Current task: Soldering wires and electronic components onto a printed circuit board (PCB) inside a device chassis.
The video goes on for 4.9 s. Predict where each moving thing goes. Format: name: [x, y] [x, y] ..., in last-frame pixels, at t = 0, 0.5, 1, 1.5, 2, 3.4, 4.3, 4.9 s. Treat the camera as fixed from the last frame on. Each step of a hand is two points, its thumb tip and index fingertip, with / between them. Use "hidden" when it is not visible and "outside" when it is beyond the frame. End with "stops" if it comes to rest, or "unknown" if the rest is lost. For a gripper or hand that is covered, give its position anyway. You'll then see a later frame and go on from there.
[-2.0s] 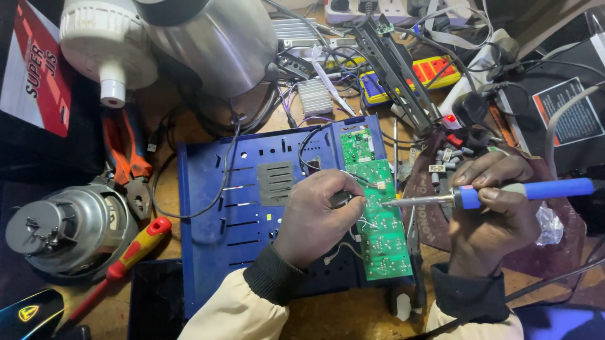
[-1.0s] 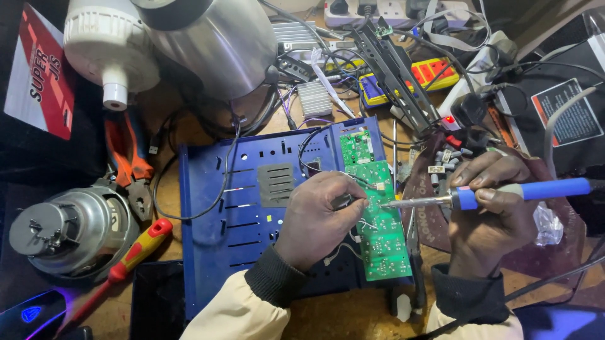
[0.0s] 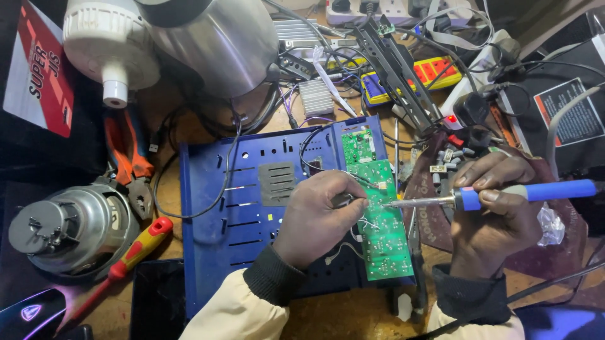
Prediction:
left hand: [363, 201]/[362, 202] [349, 198]/[352, 200] [349, 198]/[351, 199] [347, 201]/[350, 201] [365, 199]/[363, 203] [357, 209]/[357, 212] [361, 209]/[359, 212] [362, 209]/[361, 213]
right hand: [494, 199]/[486, 188] [516, 206]/[492, 208] [527, 211]/[492, 209] [490, 200]/[484, 192] [509, 201]/[497, 191] [498, 205]/[491, 206] [490, 203]/[482, 198] [486, 205]/[479, 198]

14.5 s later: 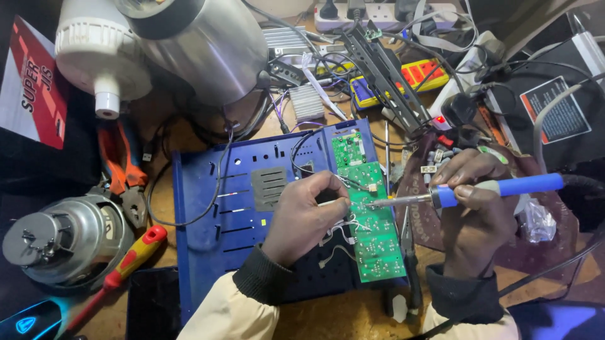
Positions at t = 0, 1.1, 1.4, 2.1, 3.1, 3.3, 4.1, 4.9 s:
blue-handled soldering iron: [459, 194] [459, 195] [468, 192] [462, 191] [473, 186] [474, 180] [463, 205] [449, 233]
left hand: [343, 202]/[343, 205] [342, 202]/[345, 205] [343, 197]/[344, 202] [341, 194]/[342, 197] [335, 188]/[335, 189] stops
right hand: [464, 193]/[459, 185] [464, 200]/[458, 188] [478, 193]/[481, 194] [468, 188]/[462, 184] [479, 186]/[477, 180] [483, 178]/[477, 173] [461, 208]/[468, 199] [435, 230]/[442, 230]

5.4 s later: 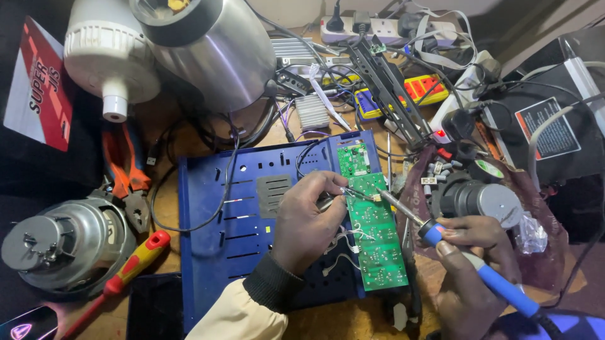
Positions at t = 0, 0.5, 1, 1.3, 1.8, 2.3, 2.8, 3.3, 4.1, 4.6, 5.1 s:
blue-handled soldering iron: [450, 247] [458, 240] [460, 238] [460, 240] [468, 237] [464, 234] [468, 234] [519, 257] [480, 253] stops
left hand: [338, 197]/[339, 200] [337, 196]/[339, 199] [338, 198]/[339, 200] [338, 198]/[339, 200] [337, 198]/[339, 199] [337, 197]/[339, 200] [337, 198]/[339, 200] [337, 198]/[338, 201] [336, 197]/[339, 199] [311, 176]/[311, 178] [312, 178]/[314, 178]
right hand: [444, 237]/[446, 246] [454, 239]/[461, 233] [458, 234]/[462, 228] [459, 237]/[464, 229] [470, 235]/[468, 225] [465, 228]/[463, 224] [470, 229]/[467, 222] [504, 249]/[521, 241] [494, 277]/[488, 260] [367, 264]/[390, 222] [364, 255]/[381, 213]

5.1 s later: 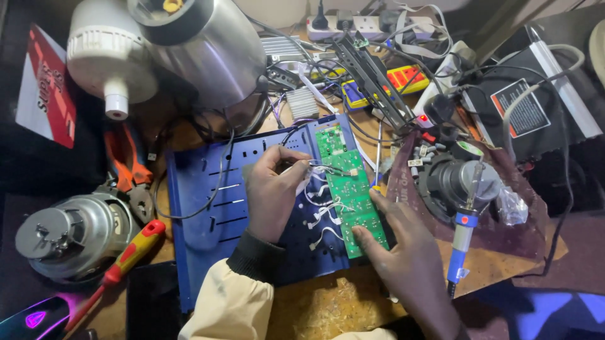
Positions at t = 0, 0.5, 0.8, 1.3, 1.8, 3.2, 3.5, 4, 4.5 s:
white spool of solder wire: hidden [256, 169] [257, 173] [259, 178] [260, 183] stops
left hand: [304, 163]/[305, 163] [265, 160]/[269, 152] [274, 167]/[275, 154] [290, 172]/[289, 154] [269, 232]/[273, 213] [289, 256]/[289, 229] [275, 252]/[278, 223] [262, 246]/[265, 224] [309, 268]/[307, 236]
right hand: [356, 231]/[370, 192] [371, 211]/[369, 191] [374, 209]/[369, 192] [377, 210]/[372, 191] [382, 207]/[371, 191] [382, 207]/[370, 192] [382, 206]/[370, 193] [381, 207]/[371, 193] [401, 220]/[387, 205]

